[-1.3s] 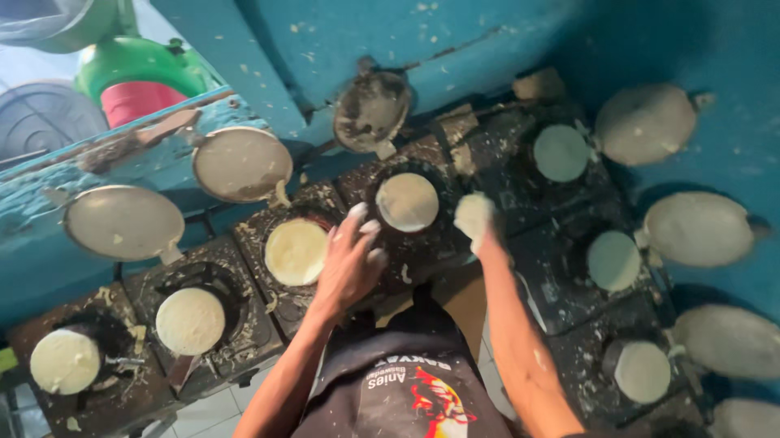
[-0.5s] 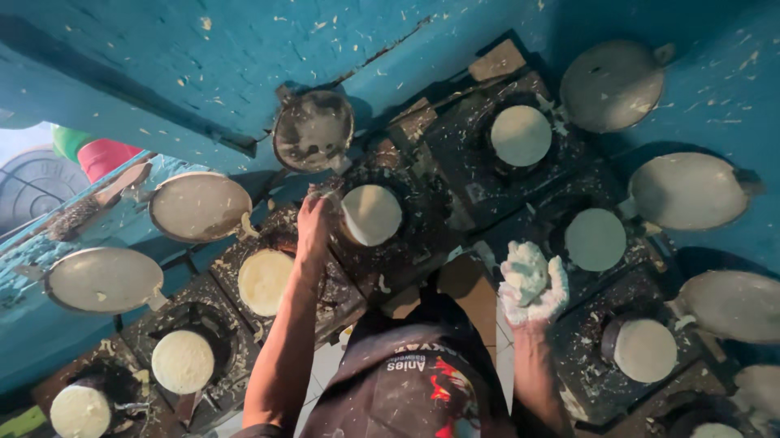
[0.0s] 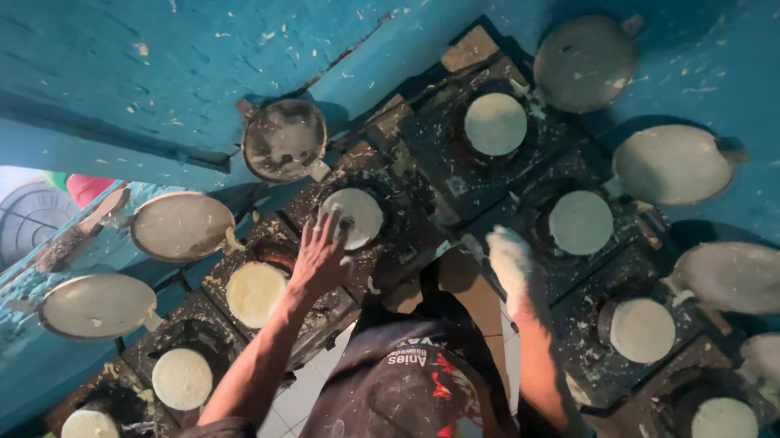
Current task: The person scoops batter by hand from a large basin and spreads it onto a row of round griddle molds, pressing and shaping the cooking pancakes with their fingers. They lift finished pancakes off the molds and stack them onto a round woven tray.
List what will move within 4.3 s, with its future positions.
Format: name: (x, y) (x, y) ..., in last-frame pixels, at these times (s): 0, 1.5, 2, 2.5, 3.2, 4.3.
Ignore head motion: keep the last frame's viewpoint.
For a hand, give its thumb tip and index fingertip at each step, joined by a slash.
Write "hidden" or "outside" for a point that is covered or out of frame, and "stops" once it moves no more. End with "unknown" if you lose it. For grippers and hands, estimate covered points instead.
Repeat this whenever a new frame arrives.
lump of sticky dough: (507, 255) (427, 264) (498, 277) (511, 303) (364, 225) (349, 210)
left hand: (342, 256)/(344, 221) (299, 309)/(279, 287) (382, 156)/(371, 126) (439, 274)/(438, 246) (295, 314)/(288, 299) (284, 328)/(276, 304)
right hand: (512, 243)/(492, 233) (458, 254)/(426, 247) (526, 260)/(500, 249) (575, 312)/(530, 296) (367, 228)/(353, 224) (343, 206)/(339, 186)

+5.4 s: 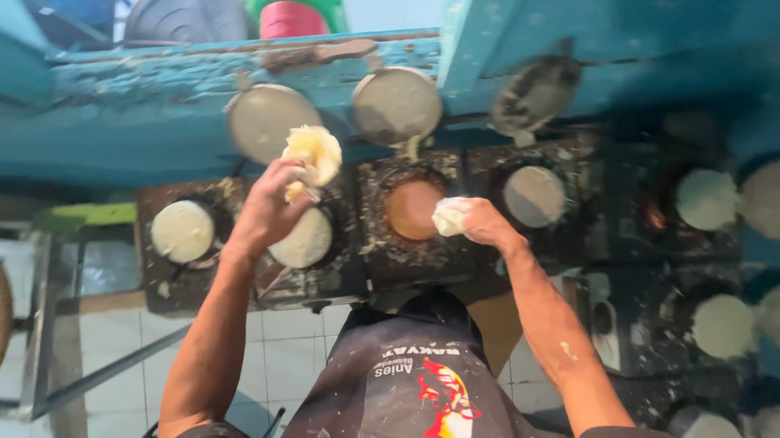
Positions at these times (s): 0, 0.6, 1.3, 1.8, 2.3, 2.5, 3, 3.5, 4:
stack of thin pale pancakes: (312, 156) (308, 231) (305, 230) (304, 229) (177, 179) (175, 226) (194, 225) stops
lump of sticky dough: (451, 215) (426, 207) (387, 206) (445, 209) (369, 238) (306, 223) (307, 225) (302, 227) (307, 218)
left hand: (311, 200)/(308, 180) (303, 275)/(309, 255) (295, 268)/(301, 248) (288, 269)/(298, 248) (176, 226)/(174, 200) (179, 254)/(178, 236) (210, 259)/(206, 239) (219, 264)/(202, 242) (215, 266)/(201, 245)
right hand: (455, 209)/(436, 201) (421, 205)/(435, 182) (380, 206)/(384, 179) (479, 188)/(447, 188) (365, 235)/(358, 226) (298, 233)/(292, 218) (290, 228)/(296, 202) (286, 230)/(292, 203) (301, 225)/(307, 202)

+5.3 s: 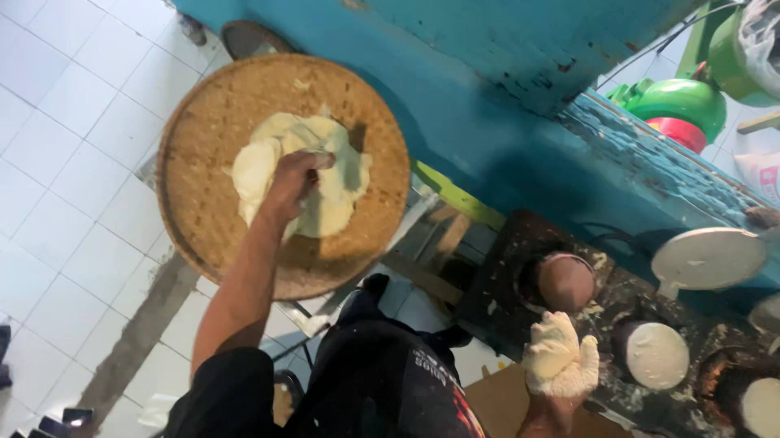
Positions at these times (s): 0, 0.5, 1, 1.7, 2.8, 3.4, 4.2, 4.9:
stack of thin pale pancakes: (305, 152) (222, 94) (246, 165) (260, 154) (294, 177) (294, 177) (294, 177) hidden
lump of sticky dough: (553, 347) (546, 319) (522, 340) (530, 364) (555, 287) (566, 280) (606, 289) outside
left hand: (329, 161)/(334, 163) (213, 101)/(223, 104) (231, 162)/(217, 156) (272, 179)/(260, 155) (496, 257)/(508, 262) (497, 261)/(504, 258) (477, 290)/(485, 285) (551, 432)/(563, 434)
right hand: (594, 340)/(563, 315) (596, 326)/(554, 286) (563, 341)/(532, 310) (588, 371)/(548, 342) (529, 293)/(530, 274) (546, 287)/(551, 271) (625, 292)/(614, 280) outside

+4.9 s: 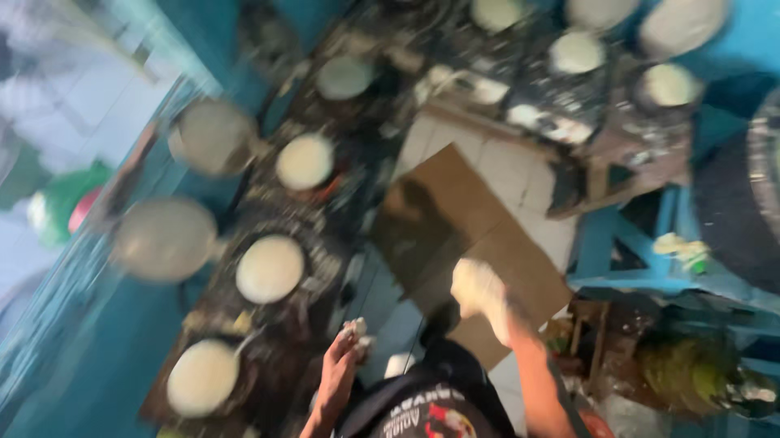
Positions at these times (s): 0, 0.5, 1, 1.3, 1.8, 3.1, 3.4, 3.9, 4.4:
lump of sticky dough: (475, 287) (756, 278) outside hidden hidden hidden hidden hidden hidden
left hand: (360, 344)/(364, 326) (529, 252)/(530, 246) (643, 191)/(646, 190) (638, 184)/(634, 180) (593, 213)/(587, 209) (603, 188)/(615, 176) (601, 188)/(612, 178) stops
right hand: (510, 268)/(474, 273) outside/(731, 255) outside outside/(779, 247) outside (642, 169)/(652, 167) stops

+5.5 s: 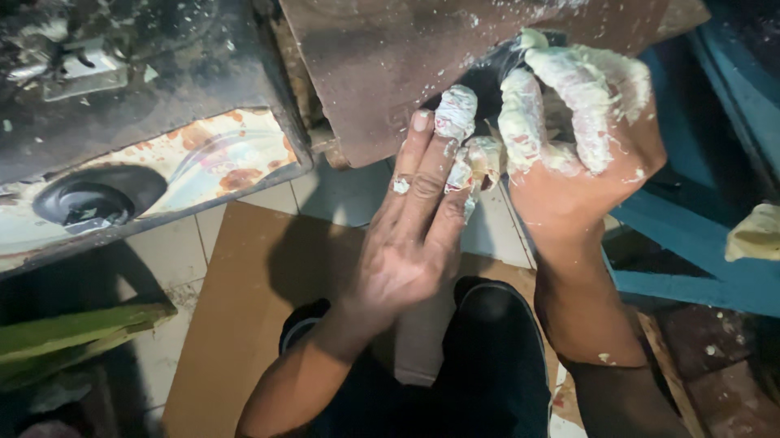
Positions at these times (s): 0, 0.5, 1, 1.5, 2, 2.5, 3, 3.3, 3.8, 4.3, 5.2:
left hand: (448, 208)/(460, 172) (446, 214)/(464, 171) (400, 230)/(402, 173) outside outside outside outside (23, 8)/outside outside outside (47, 82)/outside
right hand: (521, 80)/(538, 66) (519, 80)/(539, 62) outside outside outside unknown

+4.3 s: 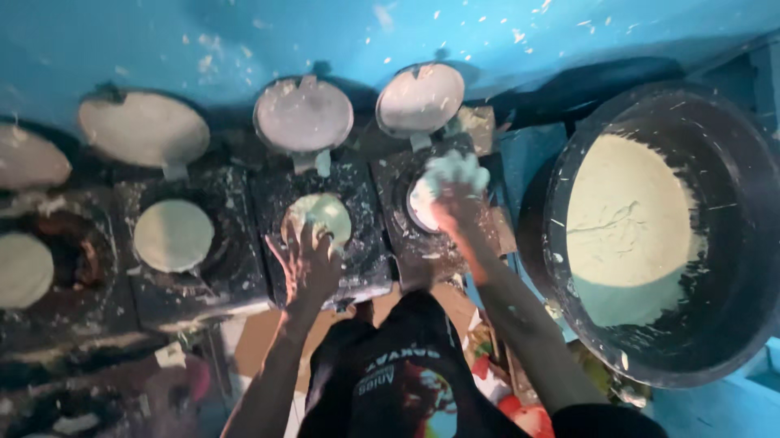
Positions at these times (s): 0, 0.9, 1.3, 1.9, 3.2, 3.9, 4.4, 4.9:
stack of thin pale pancakes: (317, 223) (311, 224) (311, 217) (174, 227) (177, 229) (93, 248) outside outside
lump of sticky dough: (448, 183) (497, 169) (487, 175) (300, 229) (383, 191) (327, 184) (174, 233) (232, 188)
left hand: (335, 255)/(325, 236) (329, 266)/(310, 239) (304, 237)/(290, 220) (180, 253)/(175, 228) (210, 255)/(186, 239) (70, 288)/(68, 274) outside outside
right hand: (425, 199)/(431, 179) (470, 163)/(474, 150) (492, 166)/(481, 154) (278, 244)/(275, 223) (384, 187)/(388, 172) (316, 172)/(305, 175) (162, 258)/(153, 231) (233, 207)/(246, 200)

